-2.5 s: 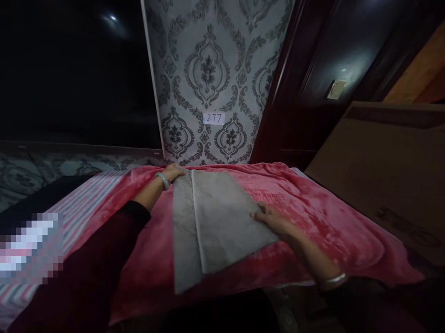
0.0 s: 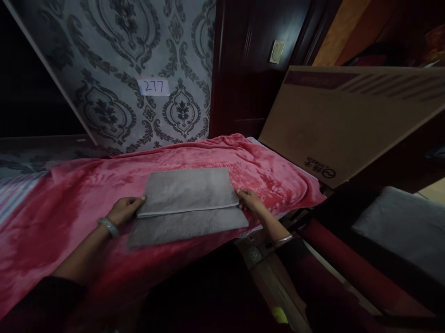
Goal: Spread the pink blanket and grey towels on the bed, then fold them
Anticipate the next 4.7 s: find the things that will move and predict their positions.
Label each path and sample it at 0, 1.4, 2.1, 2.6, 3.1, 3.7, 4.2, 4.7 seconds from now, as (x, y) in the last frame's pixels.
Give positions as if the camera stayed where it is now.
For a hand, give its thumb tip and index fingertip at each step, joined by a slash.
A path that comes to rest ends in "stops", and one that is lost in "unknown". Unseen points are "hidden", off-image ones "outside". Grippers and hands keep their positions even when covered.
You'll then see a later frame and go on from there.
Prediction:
left hand: (150, 197)/(141, 209) (185, 198)/(182, 182) (175, 207)/(172, 188) (163, 221)/(167, 201) (151, 214)/(155, 216) (172, 192)/(173, 178) (175, 190)/(172, 178) (175, 189)/(172, 178)
right hand: (234, 192)/(236, 196) (228, 189)/(231, 191) (205, 197)/(206, 183) (210, 211)/(207, 196) (226, 204)/(219, 204) (198, 204)/(196, 190) (202, 206)/(199, 193) (204, 186)/(207, 174)

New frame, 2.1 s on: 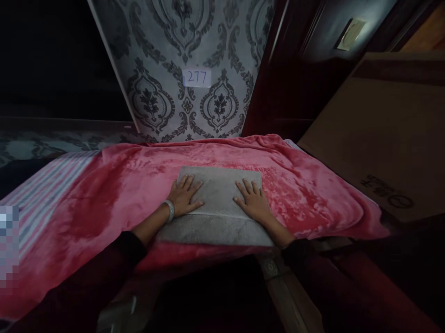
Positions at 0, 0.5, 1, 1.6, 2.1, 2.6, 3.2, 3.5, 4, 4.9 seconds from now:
left hand: (202, 203)/(201, 183) (190, 216)/(195, 196) (181, 207)/(183, 209) (202, 188)/(203, 173) (203, 185)/(201, 173) (204, 185)/(201, 172) (190, 191)/(187, 178) (184, 210)/(192, 204) (183, 201)/(189, 202) (231, 187)/(231, 174)
right hand: (233, 198)/(236, 183) (238, 215)/(236, 198) (258, 212)/(249, 209) (228, 206)/(227, 190) (231, 209)/(228, 194) (233, 186)/(238, 174) (266, 203)/(265, 192) (267, 219)/(260, 208) (270, 212)/(261, 207) (262, 213)/(257, 211)

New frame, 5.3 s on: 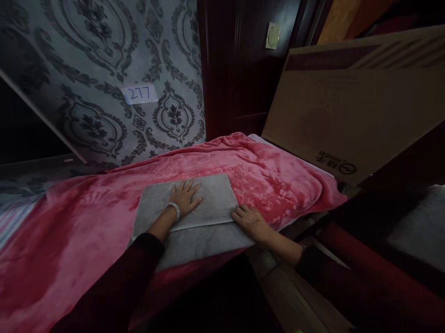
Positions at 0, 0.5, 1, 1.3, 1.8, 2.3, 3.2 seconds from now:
right hand: (235, 219)/(231, 219) (236, 216)/(234, 216) (234, 220)/(228, 216) (235, 220)/(232, 218) (236, 220)/(233, 219) (223, 220)/(230, 217) (209, 210)/(208, 196)

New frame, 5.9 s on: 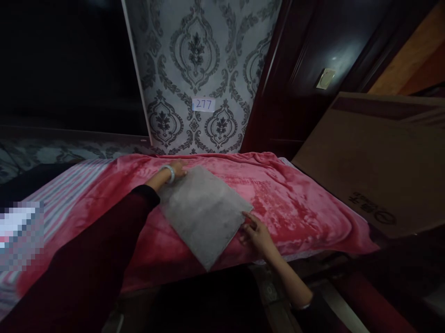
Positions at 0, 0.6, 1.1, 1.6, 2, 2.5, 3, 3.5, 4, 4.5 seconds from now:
left hand: (188, 170)/(190, 163) (203, 186)/(204, 178) (199, 176)/(200, 169) (207, 179)/(209, 173) (202, 176)/(205, 173) (182, 192)/(186, 184) (184, 190)/(187, 183) (204, 194)/(204, 183) (202, 193)/(203, 184) (204, 178)/(206, 173)
right hand: (242, 221)/(240, 209) (200, 222)/(200, 204) (206, 209)/(205, 195) (216, 199)/(217, 187) (236, 216)/(236, 204) (181, 237)/(180, 216) (212, 267)/(205, 246) (209, 220)/(210, 205) (226, 228)/(221, 223) (206, 186)/(208, 178)

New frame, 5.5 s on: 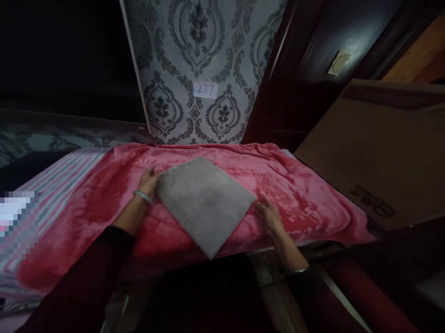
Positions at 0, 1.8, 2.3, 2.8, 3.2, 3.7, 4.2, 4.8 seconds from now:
folded grey towel: (206, 200) (175, 213) (193, 180) (194, 191) (194, 190) (196, 191) (197, 192) (194, 193)
left hand: (163, 173)/(159, 166) (145, 192)/(146, 186) (154, 151)/(158, 147) (158, 184)/(157, 179) (166, 194)/(166, 188) (161, 199)/(158, 188) (162, 203)/(156, 190) (177, 206)/(175, 189)
right hand: (255, 204)/(258, 196) (202, 187)/(198, 183) (233, 176)/(231, 167) (225, 189)/(222, 186) (223, 192)/(223, 187) (227, 198)/(226, 200) (229, 207)/(228, 206) (209, 201)/(209, 187)

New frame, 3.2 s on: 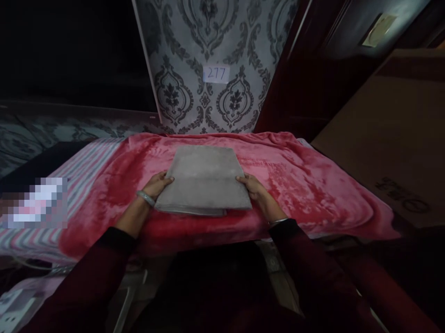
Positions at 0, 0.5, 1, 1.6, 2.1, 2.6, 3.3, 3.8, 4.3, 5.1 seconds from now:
left hand: (179, 181)/(178, 175) (174, 185)/(170, 176) (174, 190)/(168, 178) (189, 193)/(186, 176) (196, 206)/(194, 189) (198, 153)/(196, 145) (178, 149)/(177, 151) (181, 148)/(180, 152) (181, 147)/(181, 155) (181, 151)/(177, 154)
right hand: (233, 180)/(233, 175) (237, 186)/(236, 188) (240, 195)/(239, 194) (220, 189)/(219, 174) (210, 202)/(206, 188) (212, 155)/(215, 146) (229, 151)/(229, 151) (231, 154)/(231, 156) unknown

